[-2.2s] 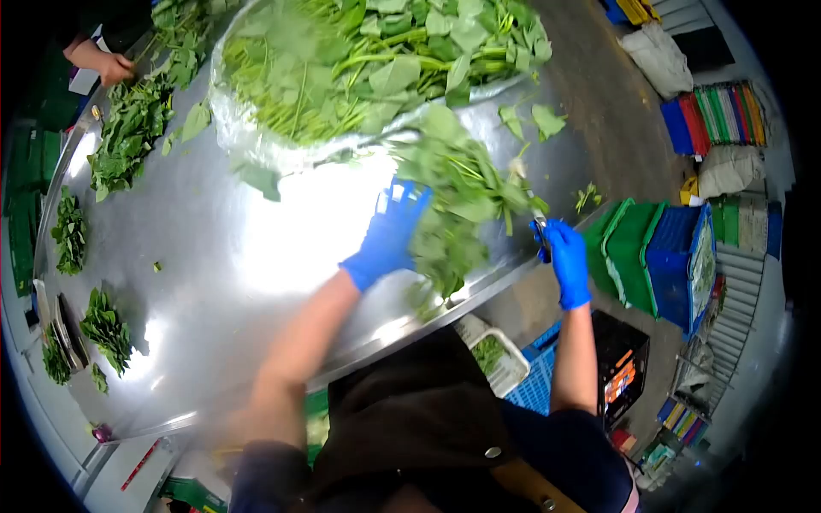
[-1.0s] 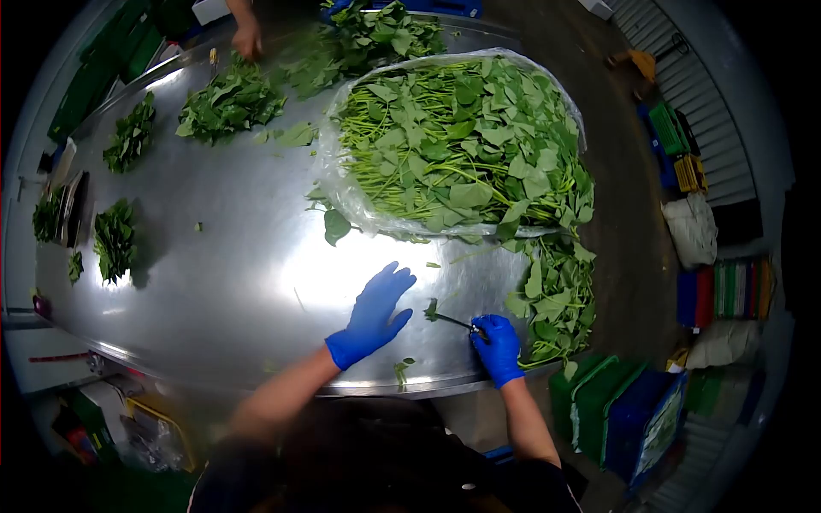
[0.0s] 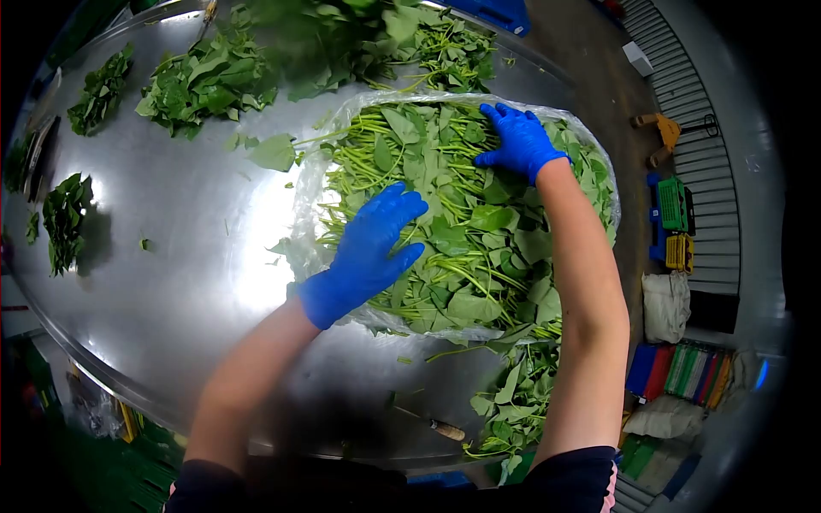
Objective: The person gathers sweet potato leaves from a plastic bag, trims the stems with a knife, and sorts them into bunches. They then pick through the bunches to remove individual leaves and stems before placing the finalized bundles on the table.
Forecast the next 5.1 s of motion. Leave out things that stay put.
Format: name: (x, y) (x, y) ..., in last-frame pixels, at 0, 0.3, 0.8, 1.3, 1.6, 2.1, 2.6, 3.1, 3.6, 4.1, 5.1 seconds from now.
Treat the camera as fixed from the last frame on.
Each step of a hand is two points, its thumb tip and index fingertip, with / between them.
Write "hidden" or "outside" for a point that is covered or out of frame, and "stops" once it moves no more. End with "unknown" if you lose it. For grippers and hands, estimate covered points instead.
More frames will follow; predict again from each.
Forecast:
large bunch of sweet potato leaves: (520, 151) (519, 161) (522, 167) (507, 157) (540, 156) (574, 170) (576, 185) (568, 255) (546, 298) (418, 438) (244, 406)
left hand: (416, 247)/(423, 206) (420, 256)/(422, 213) (417, 259)/(421, 217) (419, 275)/(432, 241) (443, 302)/(455, 266) (498, 285)/(506, 249) (595, 251)/(562, 165) (529, 257)/(548, 225) (541, 299)/(555, 219) (395, 360)/(445, 349) (241, 371)/(253, 353)
right hand: (481, 156)/(487, 107) (485, 188)/(491, 119) (497, 184)/(485, 119) (525, 183)/(517, 110) (552, 193)/(565, 119) (579, 205)/(602, 149) (569, 211)/(607, 160) (502, 328)/(540, 268) (542, 306)/(569, 243) (457, 429)/(492, 353) (261, 391)/(269, 366)

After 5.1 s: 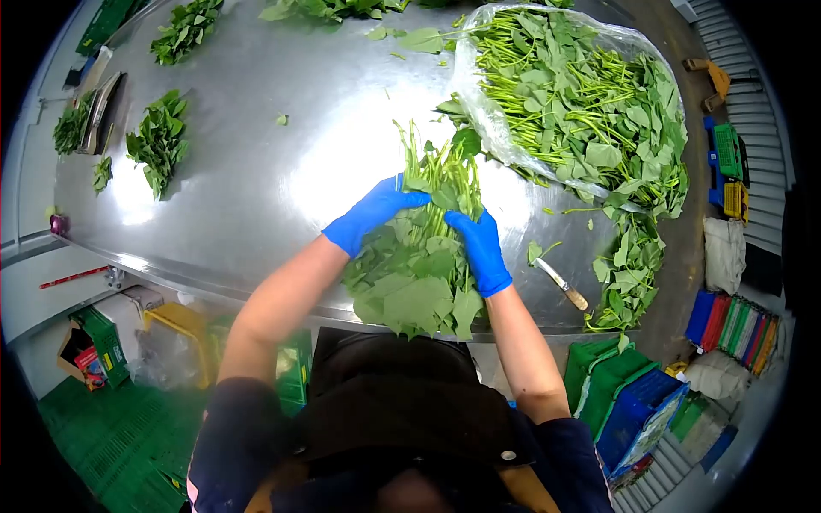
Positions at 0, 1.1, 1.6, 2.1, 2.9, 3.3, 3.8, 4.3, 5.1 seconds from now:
curved knife with wooden handle: (562, 283) (562, 283) (562, 283) (563, 276) (452, 226) (444, 216) (470, 275) (521, 254) (521, 254)
large bunch of sweet potato leaves: (421, 244) (395, 243) (376, 240) (366, 228) (350, 217) (349, 213) (348, 219) (364, 238) (395, 242)
left hand: (428, 197)/(434, 186) (377, 188)/(341, 155) (434, 222)/(395, 173) (429, 237)/(411, 165) (422, 213)/(410, 169) (427, 214)/(412, 175) (427, 208)/(413, 177) (397, 159)/(396, 149) (370, 260)/(379, 244)
right hand: (450, 214)/(451, 196) (442, 258)/(482, 234) (421, 272)/(430, 241) (567, 292)/(575, 275) (451, 242)/(455, 218) (444, 220)/(451, 217) (473, 290)/(479, 285) (467, 269)/(458, 257) (396, 279)/(408, 254)

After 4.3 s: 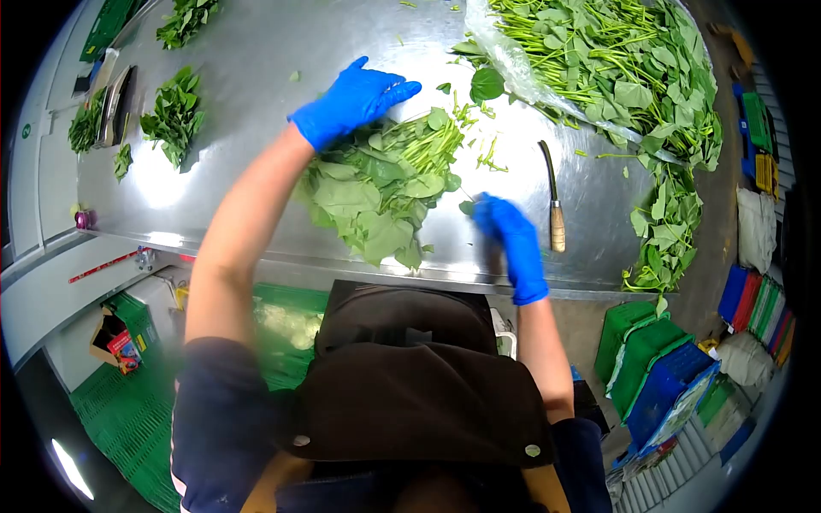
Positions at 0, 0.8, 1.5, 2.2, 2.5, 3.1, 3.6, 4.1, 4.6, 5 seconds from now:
large bunch of sweet potato leaves: (382, 180) (411, 177) (447, 210) (444, 218) (325, 151) (425, 133) (328, 159) stops
small bundle of sweet potato shoots: hidden hidden hidden hidden hidden hidden hidden hidden (464, 130) (408, 128)
left hand: (410, 94)/(411, 88) (385, 196)/(397, 181) (435, 216)/(442, 213) (424, 218)/(437, 221) (315, 167)/(335, 165) (410, 179)/(421, 174) (249, 158)/(267, 121) (370, 208)/(398, 189) (347, 181)/(346, 141) (414, 192)/(416, 193)
right hand: (496, 210)/(486, 198) (415, 217)/(429, 190) (462, 231)/(457, 222) (451, 239)/(441, 229) (344, 160)/(347, 145) (438, 180)/(446, 156) (473, 168)/(461, 130) (401, 215)/(414, 200) (458, 202)/(462, 198) (437, 226)/(443, 207)

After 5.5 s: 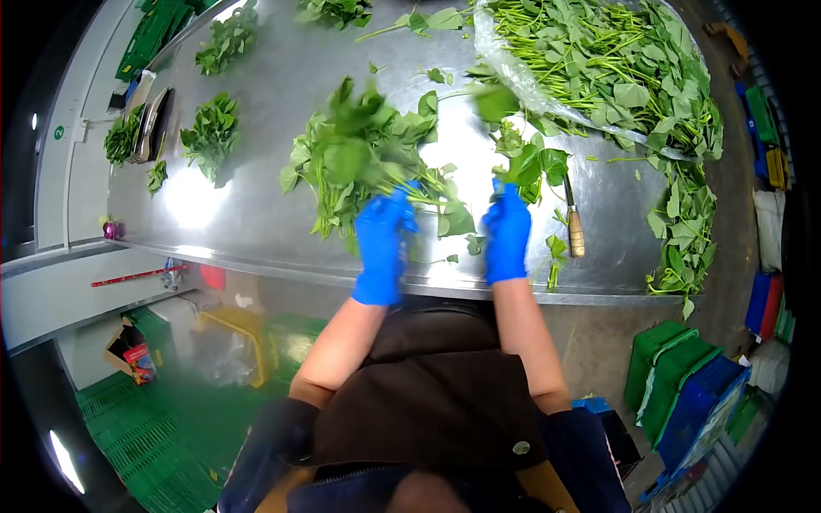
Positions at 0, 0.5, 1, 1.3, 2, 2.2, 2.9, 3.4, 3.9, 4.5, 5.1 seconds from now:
small bundle of sweet potato shoots: (366, 147) (372, 139) (342, 137) (327, 134) (328, 144) (312, 145) (404, 126) (399, 126) (373, 120) (281, 133) (334, 158)
left hand: (406, 197)/(413, 201) (400, 196)/(401, 204) (393, 178)/(411, 170) (374, 175)/(391, 162) (335, 174)/(347, 169) (322, 170)/(321, 197) (445, 164)/(448, 164) (450, 170)/(450, 167) (404, 164)/(411, 157) (297, 149)/(316, 143) (369, 188)/(381, 182)
right hand: (504, 189)/(490, 189) (418, 197)/(407, 200) (533, 158)/(514, 165) (550, 162)/(560, 179) (521, 211)/(530, 180) (527, 228)/(529, 205) (464, 204)/(458, 195) (474, 188)/(469, 176) (455, 205)/(440, 218) (449, 209)/(447, 223) (464, 212)/(461, 209)

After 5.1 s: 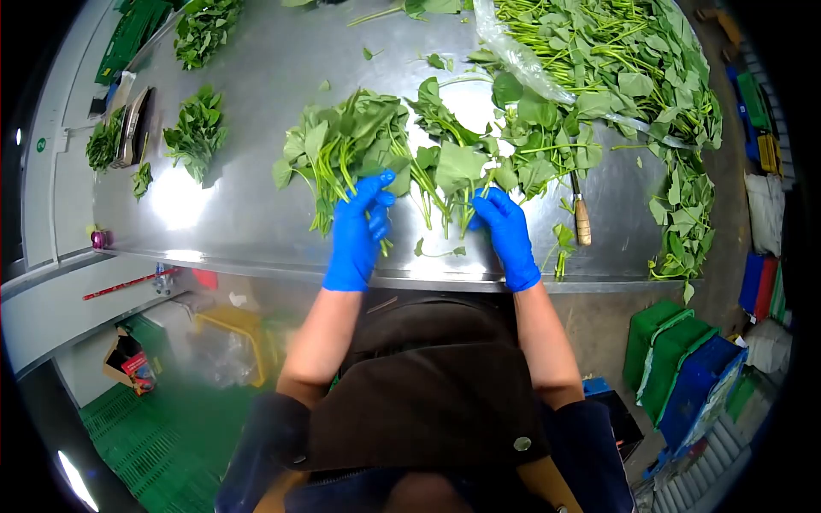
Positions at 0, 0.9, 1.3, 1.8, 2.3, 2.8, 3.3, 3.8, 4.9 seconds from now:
small bundle of sweet potato shoots: (336, 151) (322, 124) (382, 119) (326, 116) (298, 130) (301, 132) (332, 139) (352, 125) (335, 125)
left hand: (375, 183)/(387, 176) (363, 153)/(375, 146) (419, 165)/(430, 157) (379, 134)/(402, 133) (322, 147)/(342, 139) (339, 159)/(352, 143) (364, 163)/(384, 159) (410, 162)/(415, 152) (380, 142)/(391, 130)
right hand: (475, 205)/(471, 201) (479, 196)/(479, 192) (444, 205)/(448, 188) (570, 161)/(549, 144) (490, 187)/(479, 184) (464, 181)/(464, 176) (448, 186)/(454, 184) (480, 183)/(485, 173) (513, 157)/(498, 146)

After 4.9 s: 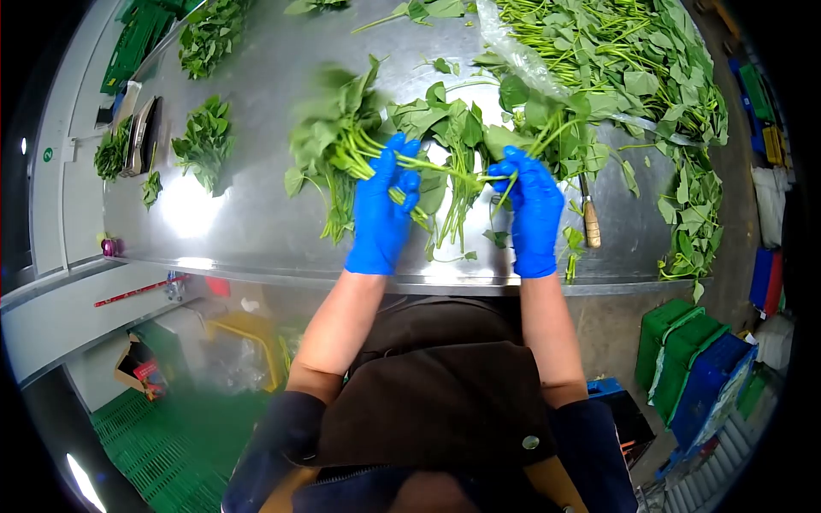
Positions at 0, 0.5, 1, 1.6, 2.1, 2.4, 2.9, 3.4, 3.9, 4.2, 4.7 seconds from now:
small bundle of sweet potato shoots: (344, 135) (271, 148) (363, 146) (378, 140) (405, 142) (358, 141) (289, 144) (386, 143) (413, 132) (412, 127) (380, 125)
left hand: (389, 151)/(400, 138) (306, 162)/(315, 144) (414, 183)/(418, 173) (428, 173)/(438, 166) (441, 180)/(446, 176) (399, 165)/(417, 166) (316, 159)/(334, 154) (423, 175)/(428, 173) (445, 175)/(446, 173) (453, 172)/(449, 165) (420, 157)/(424, 144)
right hand: (522, 163)/(507, 152) (591, 195)/(598, 191) (476, 217)/(483, 215) (515, 177)/(499, 176) (459, 201)/(452, 186) (482, 176)/(471, 158) (459, 221)/(479, 225) (454, 190)/(467, 194) (456, 191)/(463, 197) (473, 200)/(472, 198) (491, 173)/(475, 169)

